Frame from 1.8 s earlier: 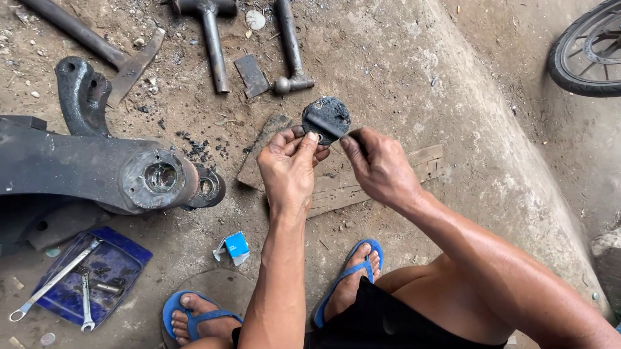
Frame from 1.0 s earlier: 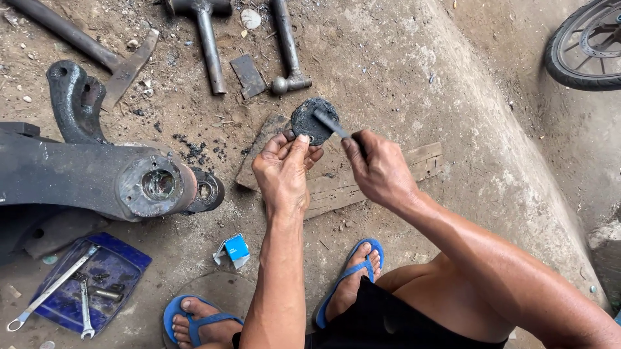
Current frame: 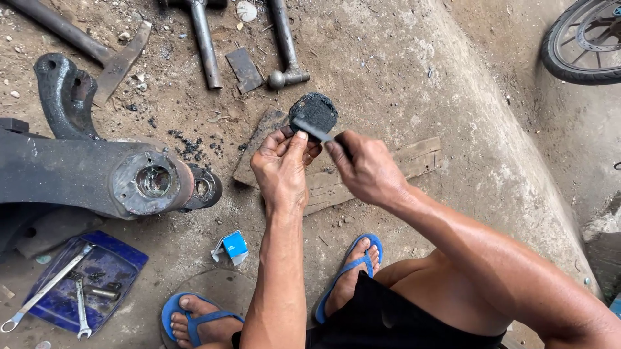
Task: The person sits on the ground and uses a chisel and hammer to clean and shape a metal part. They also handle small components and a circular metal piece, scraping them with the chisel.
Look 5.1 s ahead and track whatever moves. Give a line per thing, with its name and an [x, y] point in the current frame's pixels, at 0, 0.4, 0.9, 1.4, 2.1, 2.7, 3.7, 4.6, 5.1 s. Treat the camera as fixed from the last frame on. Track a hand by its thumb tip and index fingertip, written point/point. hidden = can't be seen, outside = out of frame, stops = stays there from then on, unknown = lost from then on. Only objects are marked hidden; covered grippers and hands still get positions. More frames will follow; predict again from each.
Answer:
round metal cover cap: [312, 116] [313, 117] [307, 118] [309, 124] [317, 129] [318, 128] [328, 128] [315, 130] [318, 133]
flat metal scraper blade: [318, 133] [326, 111] [323, 128] [337, 130] [330, 133] [366, 101] [321, 178] [321, 126] [328, 128]
left hand: [303, 131]/[298, 129] [304, 132]/[298, 128] [294, 131]/[289, 126] [292, 135]/[288, 128] [300, 136]/[297, 129] [301, 137]/[299, 130] [320, 141]/[319, 137] [305, 142]/[305, 140] [302, 145]/[303, 144]
right hand: [336, 138]/[342, 154] [334, 128]/[340, 146] [338, 133]/[345, 148] [349, 128]/[356, 134] [344, 131]/[351, 144] [361, 116]/[368, 130] [346, 158]/[335, 152] [340, 139]/[346, 152] [347, 134]/[356, 149]

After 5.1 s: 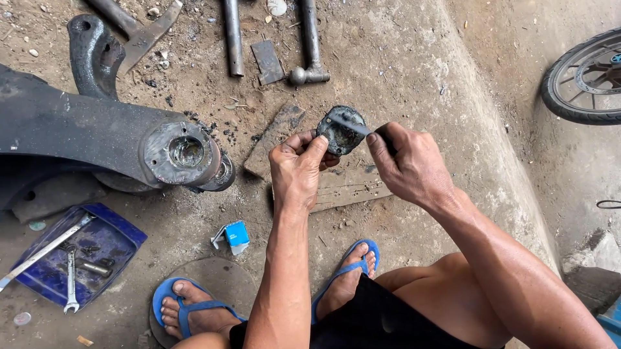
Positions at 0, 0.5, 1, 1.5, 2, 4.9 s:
round metal cover cap: [342, 130] [333, 129] [346, 126] [335, 126] outside [99, 260]
flat metal scraper blade: [353, 126] [367, 105] [415, 75] [376, 78] hidden [352, 155]
left hand: [325, 140]/[325, 139] [323, 141]/[322, 140] [327, 140]/[325, 134] [313, 144]/[312, 138] outside [81, 279]/[80, 274]
right hand: [372, 133]/[377, 150] [391, 122]/[388, 133] [427, 93]/[422, 107] [391, 94]/[397, 116] [361, 110]/[364, 115] [369, 160]/[370, 161]

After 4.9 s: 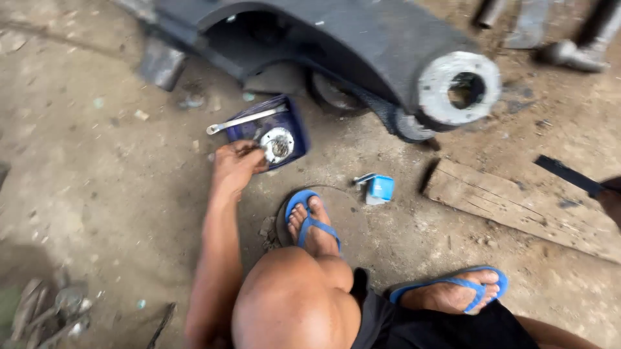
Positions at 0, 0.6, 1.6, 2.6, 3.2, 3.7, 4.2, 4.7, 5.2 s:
round metal cover cap: [278, 145] [413, 86] [372, 131] [373, 149] [378, 156] [371, 150] [358, 143] [251, 141] [281, 142]
flat metal scraper blade: [571, 175] [566, 134] [419, 139] [409, 160] [407, 175] [403, 173] [409, 167] [481, 187] [513, 168]
left hand: [262, 153]/[262, 149] [371, 106]/[366, 99] [350, 149]/[336, 148] [353, 158]/[340, 157] [354, 162]/[344, 161] [347, 156]/[336, 156] [336, 157]/[335, 150] [242, 154]/[235, 148] [271, 146]/[269, 141]
right hand: [595, 194]/[593, 196] [577, 175]/[592, 159] [444, 170]/[446, 166] [442, 172]/[441, 169] [440, 178]/[437, 176] [434, 179]/[439, 186] [433, 184]/[422, 194] [506, 205]/[502, 215] [532, 186]/[525, 185]

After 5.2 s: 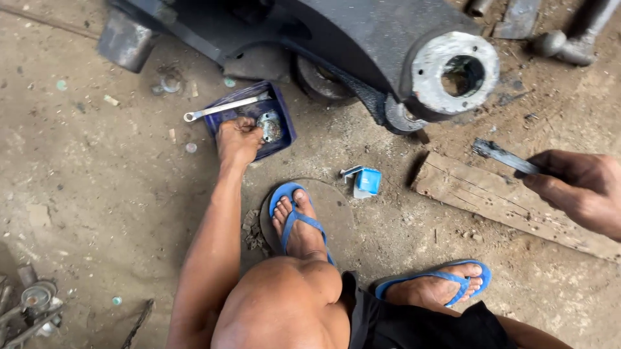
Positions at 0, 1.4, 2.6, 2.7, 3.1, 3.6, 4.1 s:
round metal cover cap: [269, 127] [281, 120] stops
flat metal scraper blade: [508, 159] [524, 135] [574, 180] [521, 161] [550, 169] [504, 134] [482, 116]
short wooden block: [502, 97] [535, 130] [489, 114] [489, 121] [446, 77] stops
left hand: [258, 132]/[256, 126] [522, 179]/[465, 158] [498, 164]/[455, 152] [494, 164]/[456, 154] [487, 128]/[455, 131] [464, 177]/[458, 188] [481, 162]/[474, 166]
right hand: [527, 177]/[519, 177] [542, 158]/[543, 148] [567, 182]/[567, 178] [539, 185]/[539, 181] [560, 194]/[559, 186] [517, 156]/[512, 150] [529, 122]/[536, 115]

